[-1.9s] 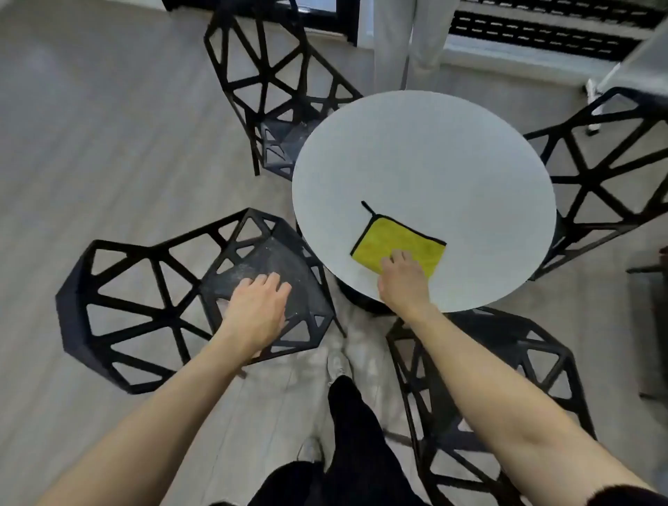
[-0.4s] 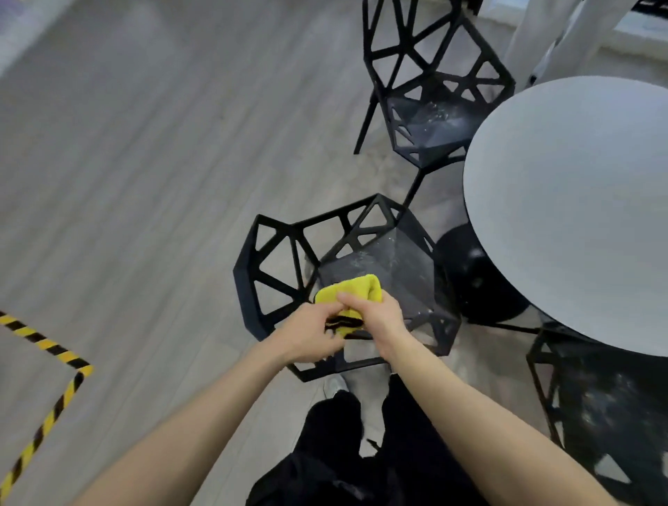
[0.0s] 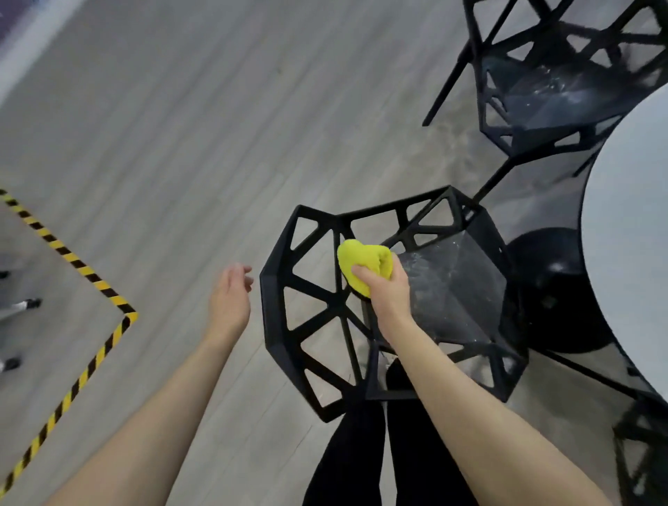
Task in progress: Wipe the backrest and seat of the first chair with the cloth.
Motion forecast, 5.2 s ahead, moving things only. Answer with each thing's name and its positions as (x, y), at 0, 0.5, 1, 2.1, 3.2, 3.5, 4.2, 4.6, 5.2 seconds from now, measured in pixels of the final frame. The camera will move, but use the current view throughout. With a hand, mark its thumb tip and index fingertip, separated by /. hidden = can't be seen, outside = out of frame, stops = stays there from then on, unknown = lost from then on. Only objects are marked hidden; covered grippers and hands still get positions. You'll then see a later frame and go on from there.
yellow cloth with black trim: (364, 263) (291, 255) (294, 299) (354, 323) (292, 342) (286, 360) (267, 319) (271, 320) (332, 424)
black geometric lattice chair: (391, 297) (383, 298) (382, 299) (382, 301) (381, 304) (382, 305) (381, 303) (383, 307) (378, 315)
left hand: (237, 268)/(254, 272) (257, 273)/(270, 267) (255, 269)/(274, 267) (263, 255)/(266, 278) (262, 253)/(280, 254) (268, 252)/(279, 261) (275, 247)/(292, 247) (273, 243)/(287, 254) (238, 286)/(254, 283)
right hand: (352, 268)/(365, 257) (286, 284)/(294, 247) (294, 325)/(288, 288) (356, 349)/(345, 311) (279, 369)/(286, 321) (273, 372)/(291, 329) (254, 334)/(284, 292) (257, 337)/(284, 291) (330, 449)/(325, 396)

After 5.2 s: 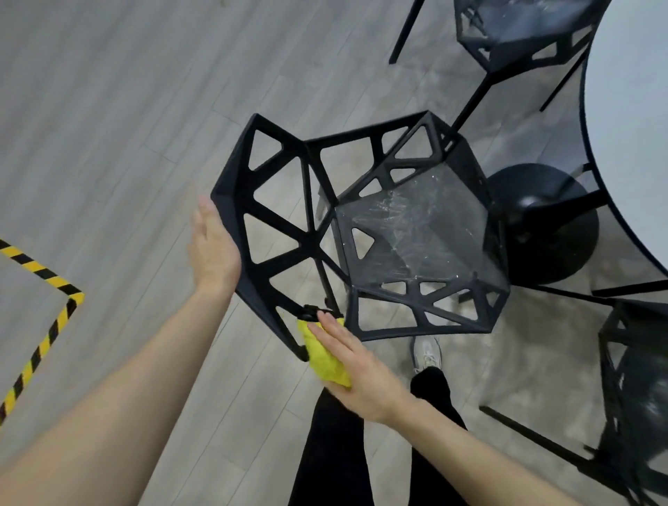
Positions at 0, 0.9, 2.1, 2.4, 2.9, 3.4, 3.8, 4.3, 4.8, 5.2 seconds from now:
yellow cloth with black trim: (324, 349) (354, 342) (363, 333) (377, 328) (360, 327) (395, 346) (377, 366) (353, 351) (317, 325) (328, 326)
black geometric lattice chair: (362, 240) (358, 236) (357, 236) (359, 240) (351, 237) (340, 237) (315, 245) stops
left hand: (194, 196)/(216, 205) (217, 280)/(248, 288) (218, 273)/(245, 282) (266, 277)/(273, 276) (313, 328)/(314, 326) (338, 331)/(351, 350) (280, 346)/(300, 345) (255, 336)/(268, 329) (242, 329)/(229, 320) (242, 331)/(230, 322)
right hand: (322, 379)/(313, 321) (365, 360)/(338, 328) (384, 365)/(352, 323) (389, 361)/(366, 322) (366, 361)/(350, 319) (396, 379)/(380, 335) (395, 381)/(374, 351) (357, 350)/(344, 343) (338, 337)/(316, 326) (355, 335)/(330, 318)

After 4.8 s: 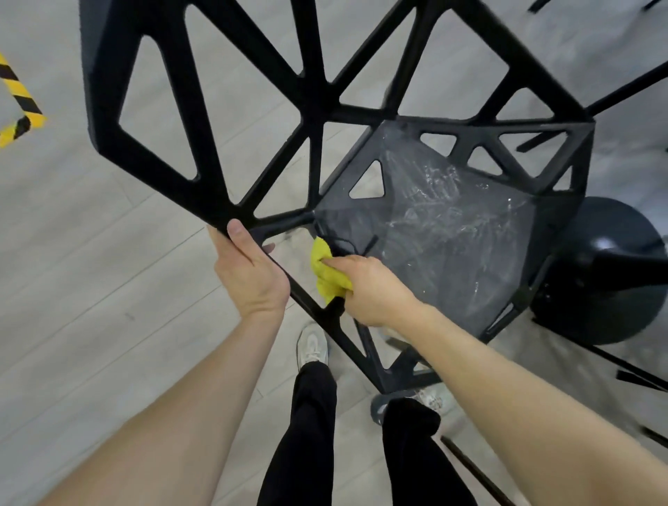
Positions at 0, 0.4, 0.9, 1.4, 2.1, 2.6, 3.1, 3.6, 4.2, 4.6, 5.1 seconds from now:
yellow cloth with black trim: (330, 270) (343, 278) (349, 296) (295, 212) (302, 220) (305, 216) (411, 224) (487, 6) (525, 52) (504, 9) (504, 8)
black geometric lattice chair: (360, 177) (362, 179) (362, 180) (366, 172) (365, 176) (367, 176) (362, 157) (362, 157) (392, 117) (393, 109) (383, 97)
left hand: (229, 224)/(214, 205) (229, 225)/(215, 208) (222, 227)/(217, 210) (209, 226)/(235, 228) (230, 232)/(238, 224) (229, 231)/(239, 228) (387, 237)/(398, 173) (445, 7)/outside outside outside outside
right hand: (353, 298)/(326, 272) (376, 306)/(350, 269) (366, 316)/(343, 281) (300, 220)/(312, 186) (287, 219)/(314, 205) (290, 218)/(306, 205) (408, 258)/(400, 227) outside (536, 43)/(554, 40) outside outside

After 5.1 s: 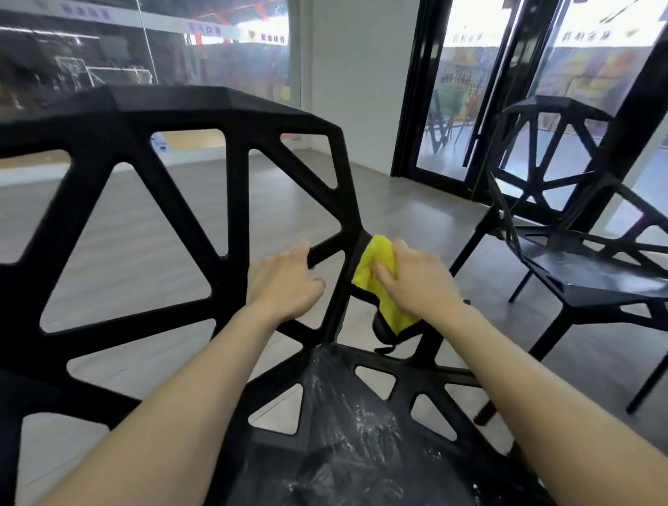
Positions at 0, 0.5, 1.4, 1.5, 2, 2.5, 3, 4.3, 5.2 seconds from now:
yellow cloth with black trim: (384, 284) (365, 257) (354, 293) (343, 306) (397, 225) (397, 288) (464, 343) (524, 407) (441, 382)
black geometric lattice chair: (277, 360) (277, 359) (270, 367) (273, 369) (282, 369) (290, 370) (295, 370) (323, 373) (304, 378)
left hand: (314, 274)/(306, 266) (297, 284)/(318, 246) (272, 316)/(282, 253) (276, 321)/(281, 254) (300, 326)/(278, 256) (331, 318)/(297, 247) (334, 312)/(295, 245) (442, 324)/(430, 326) (349, 379)/(350, 359)
right hand: (377, 260)/(397, 262) (379, 245)/(372, 227) (348, 301)/(335, 284) (353, 314)/(337, 302) (411, 208)/(419, 192) (391, 267)/(412, 268) (445, 318)/(464, 320) (531, 388)/(544, 363) (433, 394)/(415, 373)

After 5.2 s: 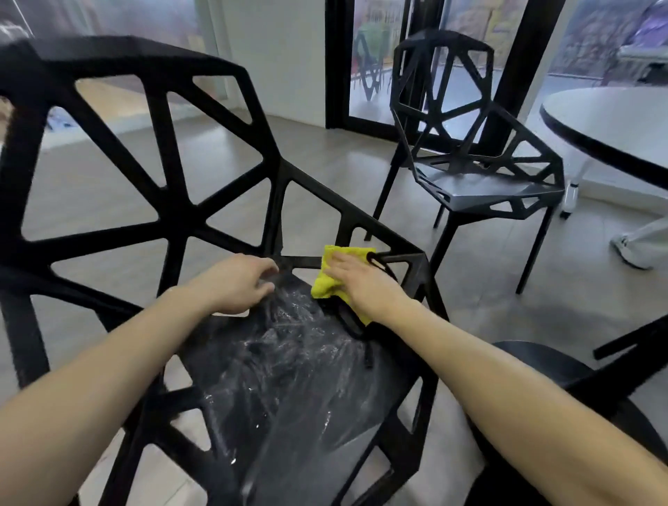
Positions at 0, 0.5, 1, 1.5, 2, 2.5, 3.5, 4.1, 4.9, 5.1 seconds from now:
yellow cloth with black trim: (344, 276) (334, 224) (281, 213) (276, 223) (288, 253) (269, 263) (238, 202) (279, 272) (300, 290) (206, 336)
black geometric lattice chair: (235, 292) (230, 284) (227, 281) (232, 270) (225, 274) (221, 269) (209, 267) (194, 271) (213, 264) (218, 268)
left hand: (271, 285)/(273, 273) (259, 265)/(260, 249) (174, 253)/(153, 228) (143, 223)/(169, 218) (146, 285)/(139, 269) (138, 275)/(112, 295) (217, 196)/(212, 185) (130, 320)/(108, 329) (87, 296)/(60, 238) (86, 289)/(46, 238)
right hand: (339, 285)/(326, 274) (332, 221)/(307, 205) (286, 210)/(264, 192) (286, 227)/(262, 218) (272, 256)/(264, 247) (258, 252)/(258, 248) (271, 184)/(259, 183) (244, 284)/(260, 262) (273, 302)/(282, 268) (172, 348)/(179, 309)

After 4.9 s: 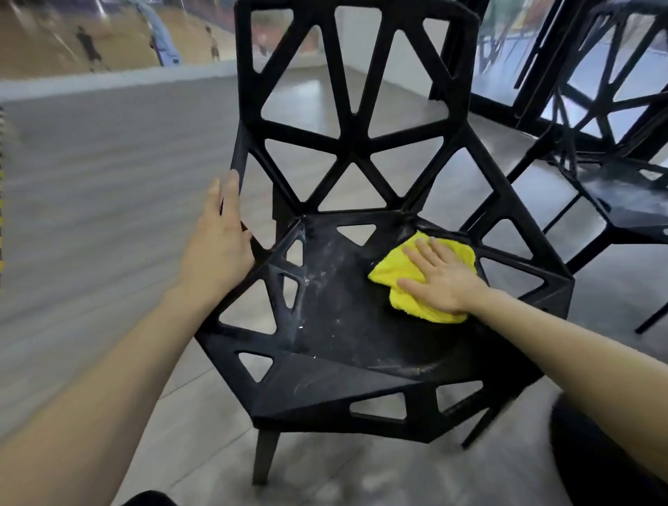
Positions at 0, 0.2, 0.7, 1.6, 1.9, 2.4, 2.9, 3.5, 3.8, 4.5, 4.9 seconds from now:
yellow cloth with black trim: (426, 275) (334, 299) (331, 317) (385, 277) (309, 354) (344, 373) (318, 383) (388, 384) (422, 363) (404, 356) (409, 296)
black geometric lattice chair: (360, 232) (363, 236) (359, 231) (361, 233) (364, 235) (370, 240) (372, 245) (372, 244) (370, 238) (362, 234) (362, 234)
left hand: (245, 236)/(236, 177) (246, 230)/(225, 175) (240, 234)/(225, 174) (247, 231)/(228, 174) (245, 233)/(226, 178) (220, 270)/(209, 227) (258, 286)/(245, 295) (262, 293)/(240, 314) (304, 294)/(289, 300) (348, 309)/(344, 284) (351, 311)/(351, 282)
right hand: (399, 281)/(408, 247) (307, 303)/(311, 265) (315, 330)/(293, 293) (350, 286)/(360, 254) (272, 372)/(287, 313) (312, 401)/(324, 341) (293, 434)/(300, 366) (363, 417)/(369, 360) (371, 376)/(393, 337) (364, 403)/(366, 335) (372, 307)/(379, 273)

